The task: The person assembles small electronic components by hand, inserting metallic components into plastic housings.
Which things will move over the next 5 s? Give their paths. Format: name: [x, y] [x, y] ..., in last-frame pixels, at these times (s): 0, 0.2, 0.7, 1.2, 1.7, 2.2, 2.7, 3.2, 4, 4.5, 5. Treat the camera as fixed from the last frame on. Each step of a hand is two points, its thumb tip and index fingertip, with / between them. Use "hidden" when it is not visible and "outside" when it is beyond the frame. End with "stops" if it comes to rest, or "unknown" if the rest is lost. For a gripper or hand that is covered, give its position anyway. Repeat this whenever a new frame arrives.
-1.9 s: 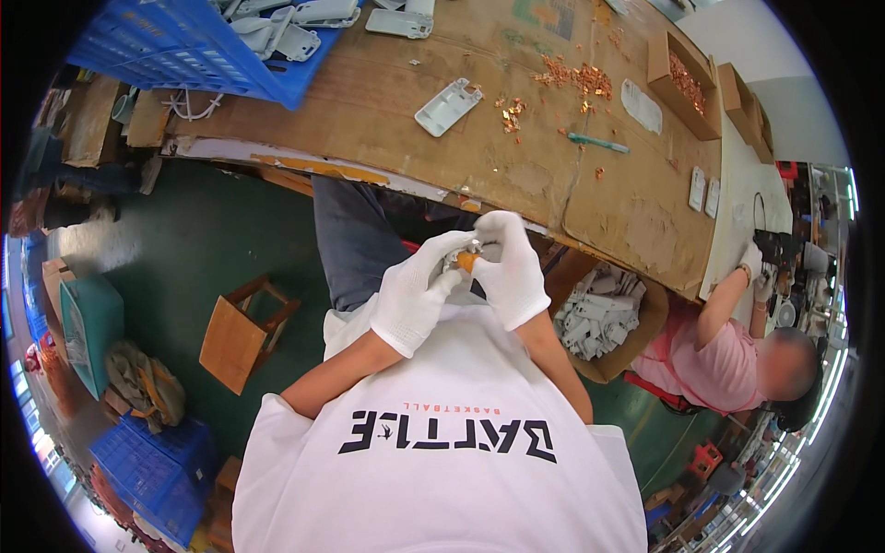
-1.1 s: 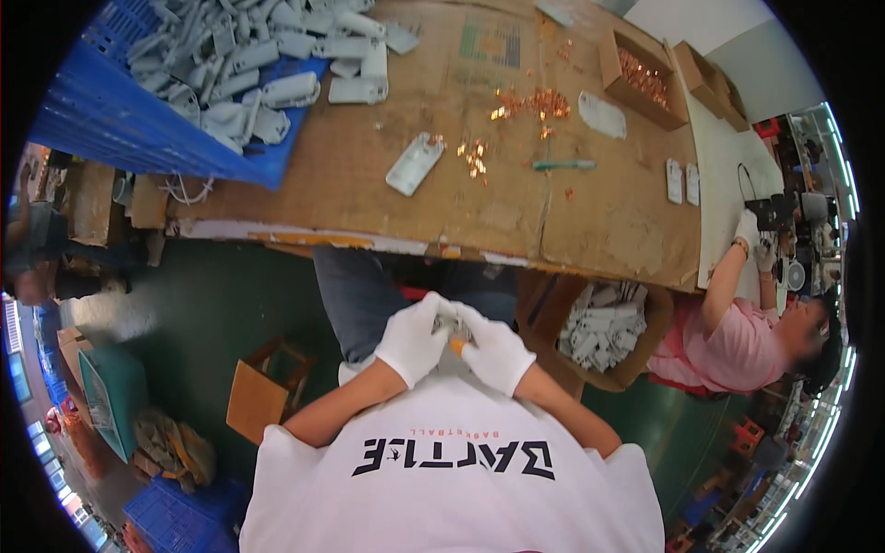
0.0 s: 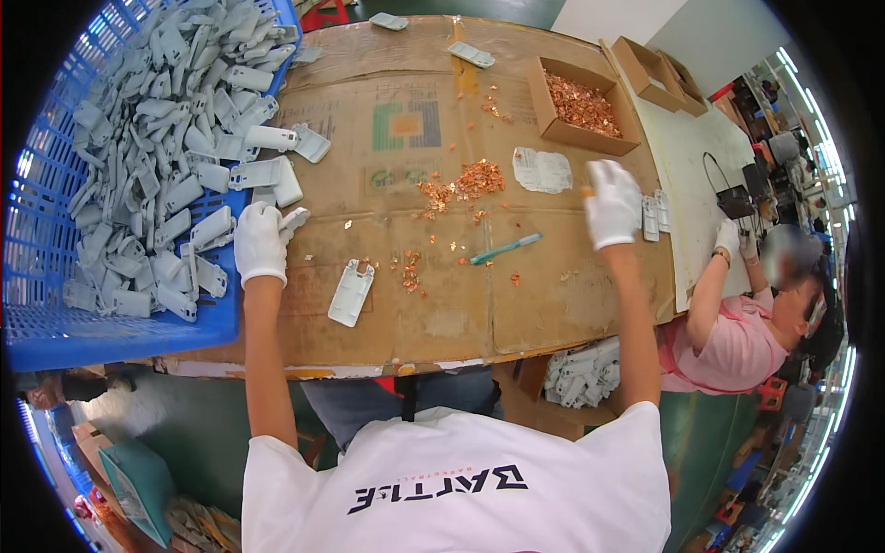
grey plastic housing: [614, 239] [638, 208] [638, 208] [638, 208] [638, 208] [638, 208] [638, 208] hidden hidden hidden hidden
grey plastic housing: [290, 223] [284, 234] [316, 316] [337, 345] [378, 356] [436, 424] [426, 435] [426, 433] [397, 382] [396, 357] [506, 231]
left hand: [285, 229]/[278, 220] [287, 242]/[281, 234] [322, 309]/[301, 270] [344, 326]/[326, 290] [393, 350]/[375, 326] [445, 423]/[425, 403] [419, 414]/[417, 399] [420, 416]/[418, 404] [391, 370]/[393, 348] [395, 362]/[393, 332] [405, 263]/[396, 236]
right hand: [591, 195]/[598, 174] [503, 205]/[489, 200] [493, 204]/[487, 197] [378, 314]/[358, 310] [398, 323]/[392, 309] [444, 411]/[439, 403] [431, 417]/[429, 408] [431, 423]/[434, 411] [426, 391]/[424, 367] [424, 377]/[400, 350] [526, 264]/[514, 238]

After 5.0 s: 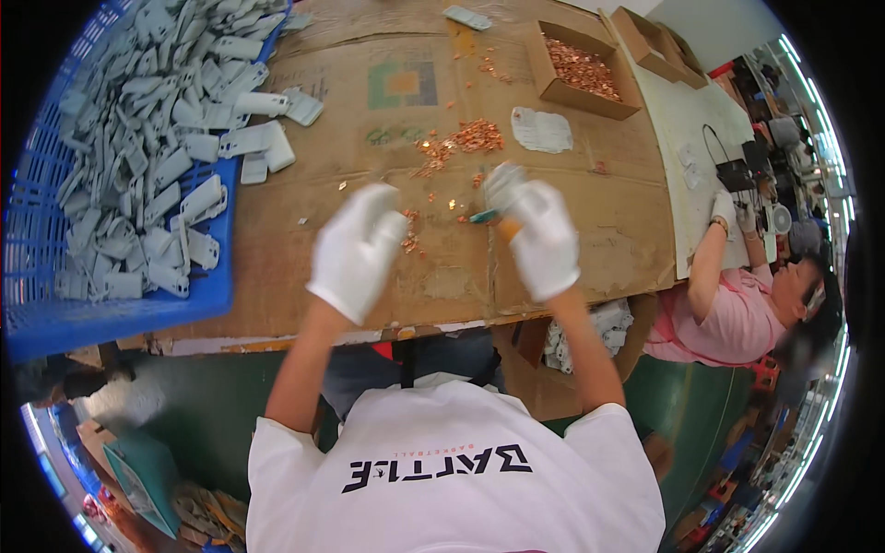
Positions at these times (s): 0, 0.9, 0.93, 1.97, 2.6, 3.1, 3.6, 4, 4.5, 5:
grey plastic housing: [503, 188] [651, 165] stops
grey plastic housing: [246, 140] [254, 149] [252, 151] [343, 303] [371, 371] [403, 342] [413, 321] [433, 219] [625, 156] [625, 156]
grey plastic housing: [301, 106] [301, 106] [301, 106] [301, 106] [301, 106] [301, 106] [301, 106] [301, 106] [306, 119] [321, 154]
left hand: [401, 222]/[390, 195] [271, 150]/[264, 142] [271, 152]/[264, 143] [339, 290]/[315, 251] [384, 359]/[366, 346] [411, 344]/[392, 326] [401, 297]/[398, 283] [434, 219]/[430, 197] [342, 139]/[337, 131] [319, 169]/[307, 122]
right hand: [524, 222]/[511, 195] [499, 148]/[496, 147] [499, 149]/[497, 148] [385, 280]/[369, 271] [385, 335]/[383, 324] [412, 332]/[400, 324] [427, 312]/[410, 287] [447, 249]/[470, 193] [554, 159]/[556, 140] [527, 166]/[518, 162]

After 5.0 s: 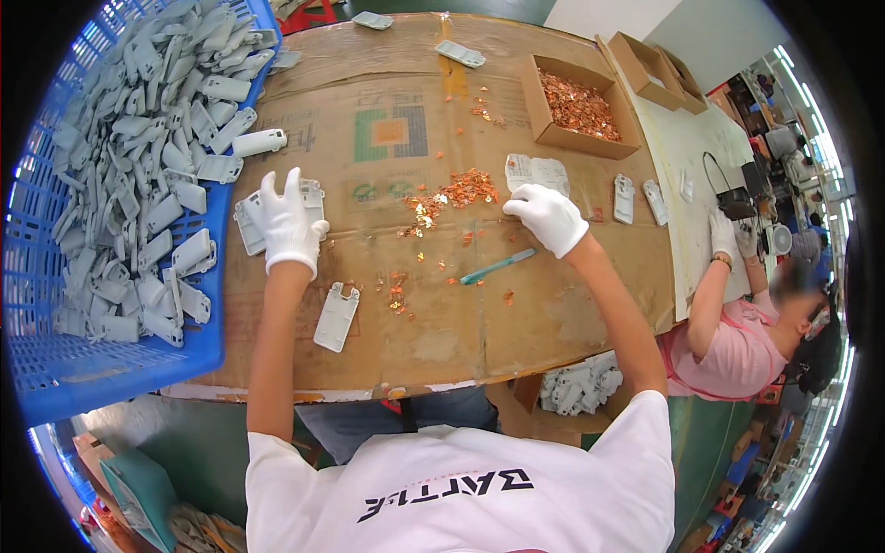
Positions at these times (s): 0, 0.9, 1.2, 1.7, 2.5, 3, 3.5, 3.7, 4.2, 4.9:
grey plastic housing: [310, 206] [381, 342] [372, 369] [366, 391] [383, 395] [361, 380] [334, 358] [344, 359] [351, 357] [352, 377]
left hand: [309, 221]/[294, 173] [380, 310]/[365, 277] [375, 339]/[364, 304] [375, 368]/[356, 345] [394, 367]/[374, 346] [360, 344]/[353, 325] [331, 318]/[321, 305] [347, 324]/[344, 310] [358, 323]/[350, 306] [363, 359]/[351, 329]
right hand: [521, 215]/[513, 212] [411, 316]/[394, 309] [397, 320]/[393, 299] [391, 349]/[375, 334] [399, 350]/[389, 342] [387, 334]/[368, 320] [370, 334]/[348, 304] [379, 340]/[355, 314] [385, 337]/[366, 296] [382, 367]/[360, 344]

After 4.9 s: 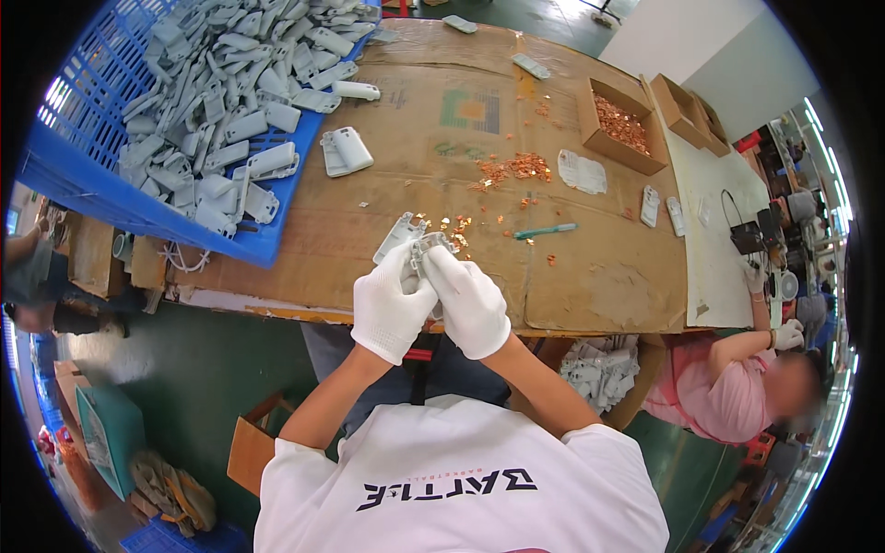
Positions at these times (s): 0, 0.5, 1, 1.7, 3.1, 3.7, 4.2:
grey plastic housing: [430, 265] [470, 245] [645, 195] [660, 211] [660, 211] [660, 211] hidden
grey plastic housing: [353, 148] [353, 148] [353, 148] [347, 156] [424, 239] [438, 335] [438, 400]
grey plastic housing: [333, 156] [333, 156] [333, 156] [326, 171] [355, 170] stops
left hand: [427, 272]/[422, 244] [442, 253]/[446, 223] [390, 163]/[390, 132] [365, 178]/[363, 148] [425, 231]/[420, 192] [434, 331]/[435, 303] [437, 396]/[435, 376]
right hand: [437, 292]/[429, 257] [457, 283]/[468, 237] [633, 205]/[635, 188] [515, 186]/[509, 181] [445, 222]/[436, 213] [439, 319]/[443, 307] [442, 390]/[439, 381]

